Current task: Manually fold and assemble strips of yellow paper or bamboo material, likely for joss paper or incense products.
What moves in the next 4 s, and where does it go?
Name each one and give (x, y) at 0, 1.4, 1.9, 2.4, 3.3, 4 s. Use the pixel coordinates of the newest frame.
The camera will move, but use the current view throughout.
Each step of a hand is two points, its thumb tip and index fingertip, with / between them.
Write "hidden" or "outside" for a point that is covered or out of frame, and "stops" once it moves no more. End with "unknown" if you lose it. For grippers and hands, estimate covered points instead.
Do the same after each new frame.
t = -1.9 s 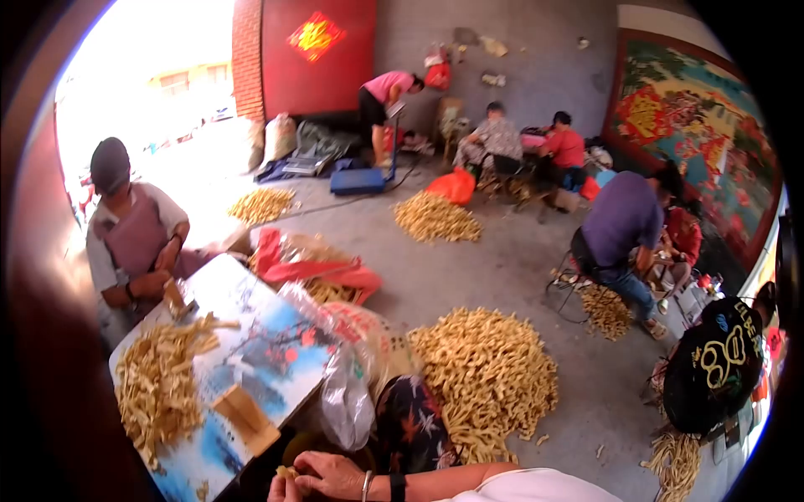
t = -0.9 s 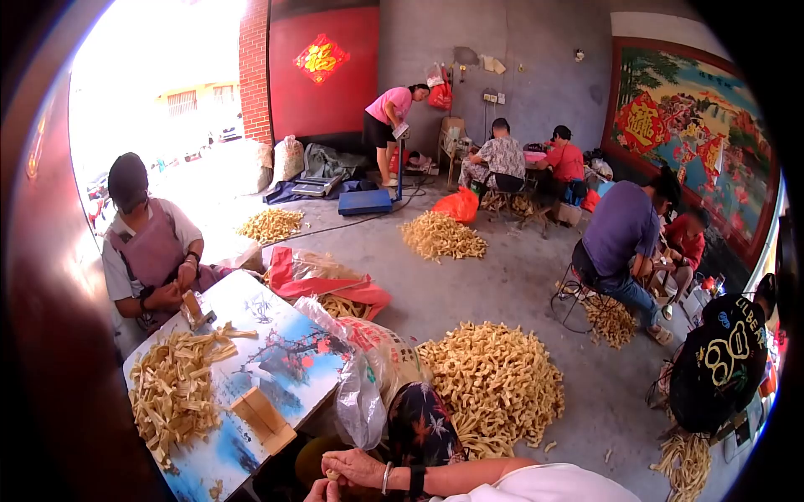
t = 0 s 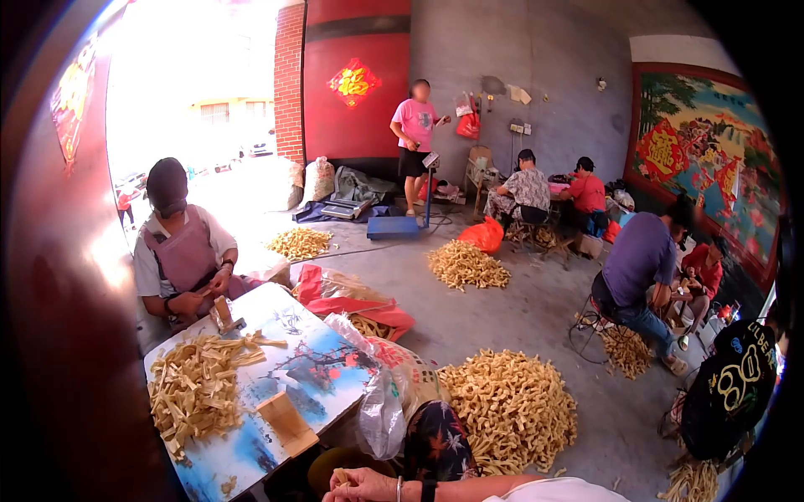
yellow knotted strip: (342, 477) hidden hidden (364, 492) hidden (416, 482)

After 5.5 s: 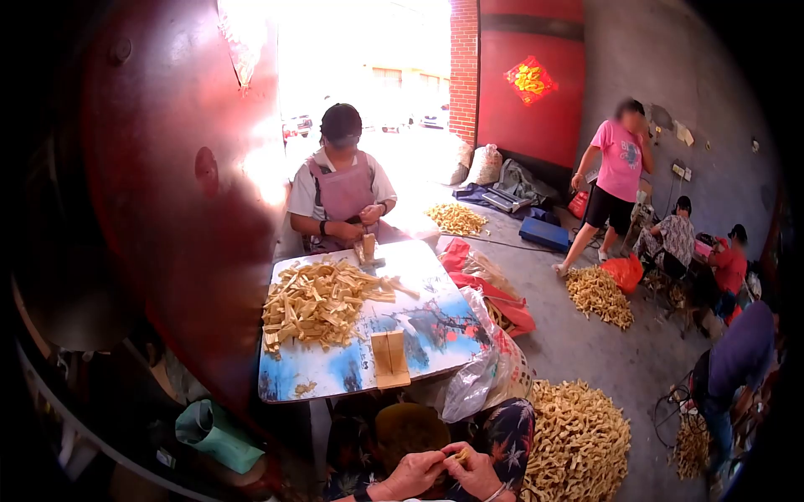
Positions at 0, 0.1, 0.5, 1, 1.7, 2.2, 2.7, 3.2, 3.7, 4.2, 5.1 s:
yellow knotted strip: (457, 456) (457, 454) (459, 455) (467, 421) (476, 435) (454, 444) (453, 450) (455, 450) (457, 448) (458, 451) hidden
left hand: (448, 466)/(448, 458) (448, 466)/(448, 458) (454, 464)/(452, 458) (455, 429)/(458, 429) (465, 449)/(463, 453) (440, 459)/(444, 458) stops
right hand: (446, 458)/(447, 449) (448, 458)/(448, 451) (459, 453)/(455, 451) (484, 408)/(463, 422) (465, 437)/(463, 435) (440, 450)/(439, 446) (439, 454)/(441, 447) (442, 456)/(444, 447) (443, 454)/(446, 448) (444, 456)/(448, 450) (432, 470)/(431, 460)

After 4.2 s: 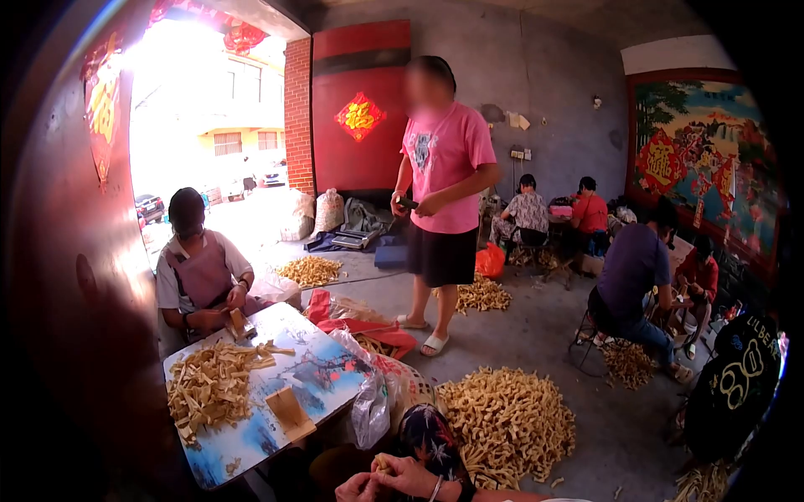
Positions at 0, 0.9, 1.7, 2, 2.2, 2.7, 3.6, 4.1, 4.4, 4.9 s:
yellow knotted strip: (382, 464) hidden (373, 438) (369, 453) (359, 440) (293, 402) (315, 448) (341, 464) (360, 468) (351, 463)
left hand: (375, 478)/(378, 477) (374, 477)/(375, 474) (368, 464)/(368, 464) (356, 468)/(361, 474) (345, 456)/(349, 459) (277, 410)/(277, 413) (313, 440)/(314, 436) (344, 470)/(350, 468) (355, 471)/(356, 468) (345, 460)/(346, 456)
right hand: (373, 473)/(375, 468) (374, 491)/(370, 484) (367, 450)/(370, 451) (365, 444)/(369, 449) (355, 430)/(358, 438) (297, 394)/(301, 395) (319, 432)/(319, 429) (347, 478)/(339, 470) (357, 457)/(352, 461) (346, 453)/(345, 456)

